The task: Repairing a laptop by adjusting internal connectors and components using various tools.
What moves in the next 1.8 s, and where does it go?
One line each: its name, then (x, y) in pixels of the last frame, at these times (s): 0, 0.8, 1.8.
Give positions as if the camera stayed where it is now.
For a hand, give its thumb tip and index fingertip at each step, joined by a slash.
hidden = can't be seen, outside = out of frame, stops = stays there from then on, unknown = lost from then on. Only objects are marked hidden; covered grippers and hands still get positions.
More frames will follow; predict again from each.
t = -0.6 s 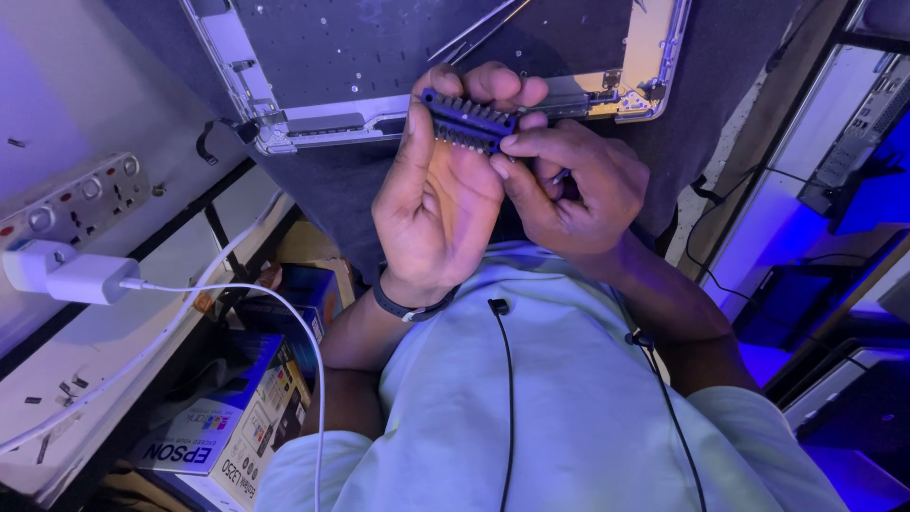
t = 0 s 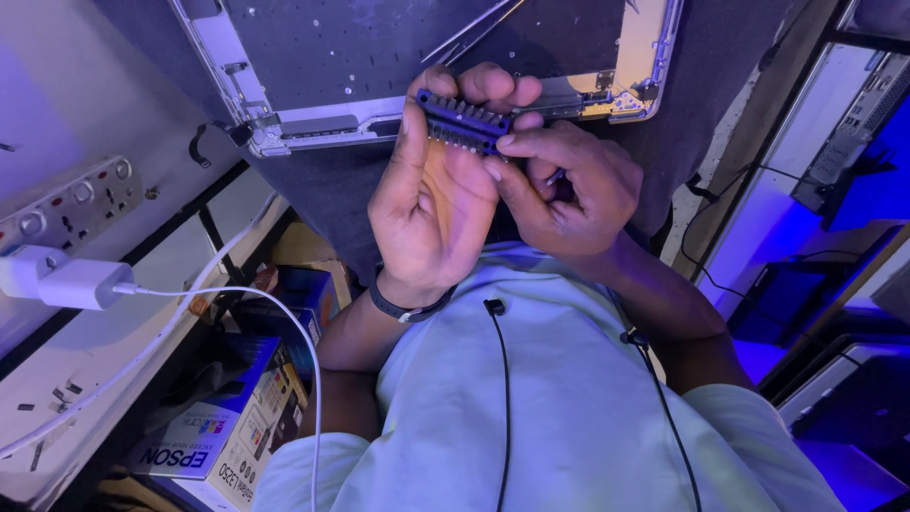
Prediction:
blue screwdriver bit holder with bits: (462, 124) (462, 128) (470, 144)
left hand: (413, 112)/(450, 89) (434, 127)/(454, 103) (439, 145)/(470, 115)
right hand: (491, 158)/(510, 145) (502, 157)/(520, 140) (501, 171)/(520, 169)

